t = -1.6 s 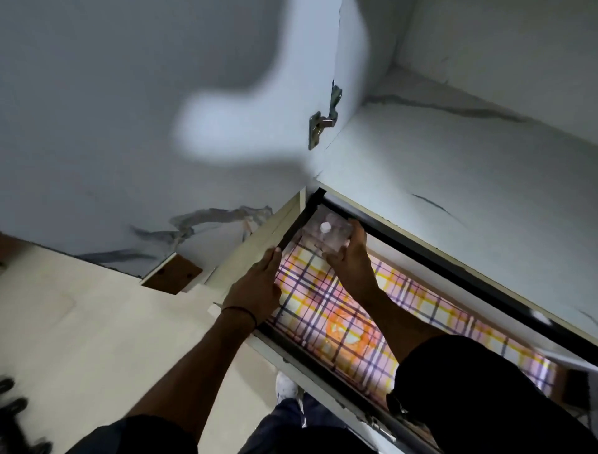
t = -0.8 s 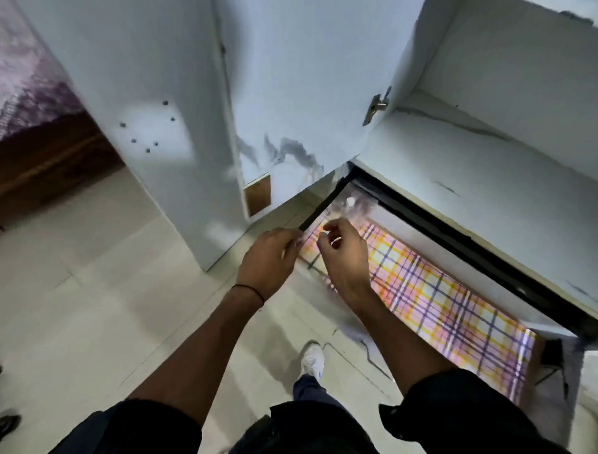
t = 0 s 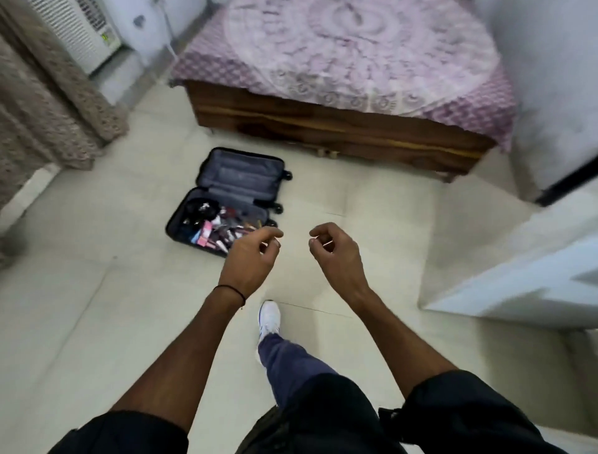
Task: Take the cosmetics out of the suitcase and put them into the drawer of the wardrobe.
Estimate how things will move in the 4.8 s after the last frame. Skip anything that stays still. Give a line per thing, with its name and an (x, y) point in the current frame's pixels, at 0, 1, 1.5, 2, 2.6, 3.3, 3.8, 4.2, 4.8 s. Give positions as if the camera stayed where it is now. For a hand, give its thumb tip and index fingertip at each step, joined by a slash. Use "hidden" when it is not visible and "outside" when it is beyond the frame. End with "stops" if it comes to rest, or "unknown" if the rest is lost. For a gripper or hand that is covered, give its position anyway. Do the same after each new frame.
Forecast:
brown nail polish with copper cap: hidden (246, 223) (246, 223) hidden hidden hidden hidden hidden (252, 238)
small gold tube: hidden (258, 223) (258, 223) (258, 223) hidden hidden hidden (249, 220) (246, 228)
left hand: (275, 243)/(284, 238) (183, 179)/(189, 179) (217, 224)/(220, 224) (238, 227)/(241, 223) (237, 224)/(236, 224) (238, 220)/(232, 224) (236, 225)/(235, 224) (237, 232)/(234, 228) (228, 237)/(229, 235)
right hand: (314, 242)/(311, 238) (209, 178)/(207, 177) (238, 226)/(237, 225) (244, 227)/(248, 224) (250, 221)/(252, 222) (250, 219)/(253, 225) (255, 222)/(258, 221) (247, 224)/(252, 220) (246, 231)/(247, 234)

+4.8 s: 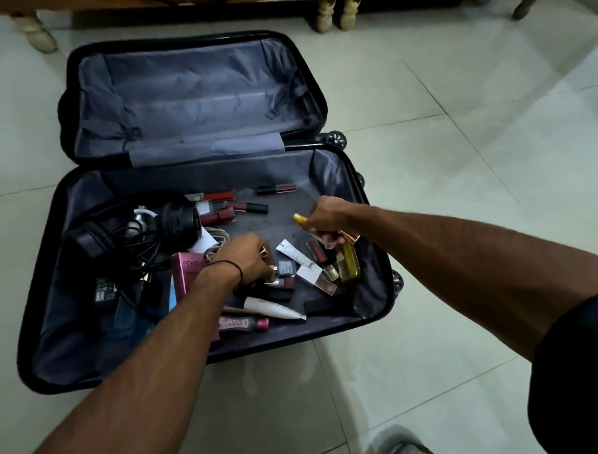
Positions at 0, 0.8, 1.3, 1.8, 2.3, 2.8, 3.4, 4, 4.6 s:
brown nail polish with copper cap: (347, 236) (351, 244) (340, 243) (328, 241) (315, 239) hidden hidden hidden hidden
light blue square nail polish: (283, 268) (263, 240) (257, 226) (245, 210) (246, 213) outside hidden hidden hidden
plum lipstick with black cap: hidden hidden (251, 263) (246, 252) (233, 256) hidden hidden hidden hidden
coral red lip gloss: hidden (331, 243) (320, 241) (307, 238) (294, 236) hidden hidden hidden hidden
small gold tube: (303, 221) (301, 237) (295, 251) (271, 247) (273, 224) hidden hidden hidden hidden
left hand: (272, 271)/(269, 262) (263, 252)/(260, 259) (264, 230)/(253, 237) (252, 213)/(251, 224) (246, 211)/(244, 224) unknown
right hand: (310, 227)/(317, 234) (317, 236)/(317, 239) (302, 226)/(298, 224) (269, 253)/(281, 245) (273, 228)/(280, 236) unknown

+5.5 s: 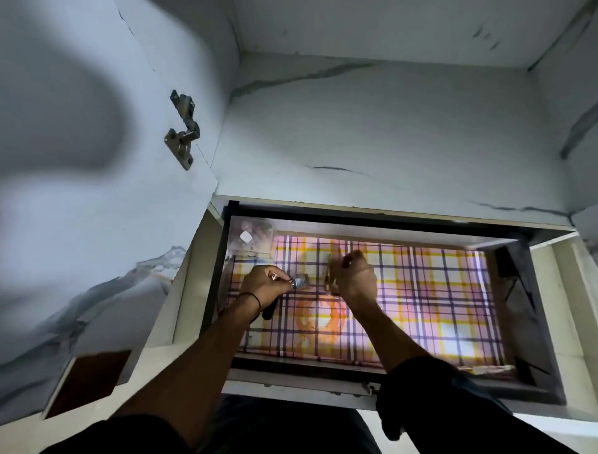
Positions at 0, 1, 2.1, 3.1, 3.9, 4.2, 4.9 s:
brown nail polish with copper cap: hidden (334, 275) hidden (409, 266) (413, 268) (414, 268) (409, 258)
dark grey nail polish with copper cap: hidden hidden (321, 246) (396, 252) (392, 246) (393, 259) (417, 254)
light blue square nail polish: (299, 282) hidden (354, 276) stops
plum lipstick with black cap: (270, 305) (298, 287) (325, 278) stops
coral red lip gloss: hidden hidden hidden (389, 259) hidden hidden (428, 264)
small gold tube: (331, 276) hidden (372, 289) stops
left hand: (294, 284)/(290, 280) (301, 282)/(302, 273) (326, 255)/(319, 241) (384, 269)/(387, 263) (370, 256)/(366, 242) (372, 274)/(371, 260) (378, 262)/(385, 259)
right hand: (333, 256)/(338, 263) (329, 283)/(335, 289) (371, 247)/(378, 248) (413, 266)/(415, 269) (410, 253)/(412, 261) (422, 265)/(423, 276) (421, 259)/(421, 262)

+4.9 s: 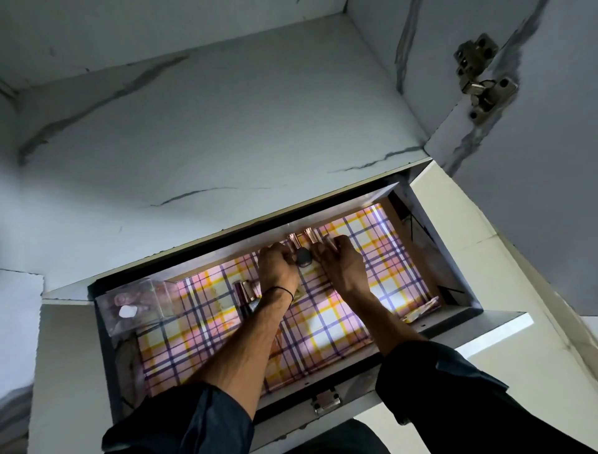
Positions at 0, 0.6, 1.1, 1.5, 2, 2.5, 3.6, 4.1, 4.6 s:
light blue square nail polish: (256, 289) (256, 289) (256, 289) (248, 295) (279, 252) (286, 257) stops
plum lipstick with black cap: (243, 297) (243, 297) (240, 295) (236, 292) (250, 278) (254, 276) (232, 294) (263, 272) (262, 269)
coral red lip gloss: (330, 244) (274, 292) (266, 299) hidden hidden hidden (235, 308) (235, 294) (246, 284)
left hand: (289, 261)/(294, 254) (245, 313)/(225, 292) (243, 315)/(223, 282) (242, 311)/(228, 286) (257, 292)/(241, 269) (263, 294)/(245, 266) (224, 316)/(224, 298) (238, 305)/(225, 285) (249, 300)/(237, 268)
right hand: (322, 242)/(326, 243) (275, 266)/(256, 270) (269, 276)/(261, 282) (243, 302)/(255, 294) (280, 257)/(289, 249) (283, 267)/(291, 253) (227, 283)/(232, 274) (271, 278)/(269, 271) (265, 279)/(266, 271)

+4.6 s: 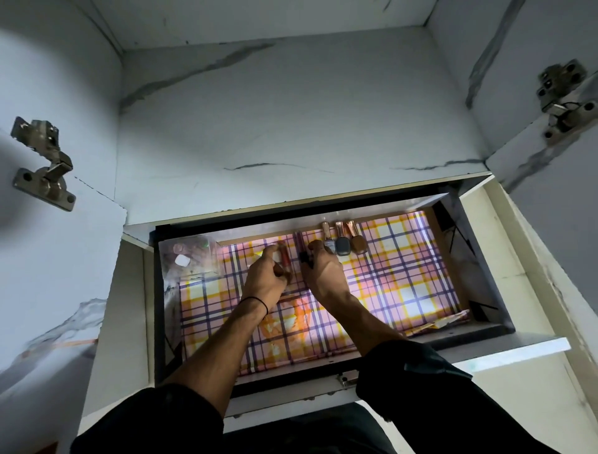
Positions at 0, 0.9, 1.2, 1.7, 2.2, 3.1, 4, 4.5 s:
plum lipstick with black cap: (302, 250) (289, 254) (289, 255) (289, 255) (289, 255) hidden hidden hidden
small gold tube: (332, 279) (332, 279) (322, 298) (305, 331) (282, 370) hidden hidden hidden
left hand: (286, 275)/(280, 244) (279, 273)/(272, 246) (273, 284)/(262, 261) (281, 305)/(272, 283) (270, 336)/(278, 326) outside outside outside
right hand: (305, 260)/(306, 252) (294, 271)/(291, 251) (314, 279)/(315, 259) (301, 322)/(305, 307) (294, 337)/(295, 340) outside outside outside

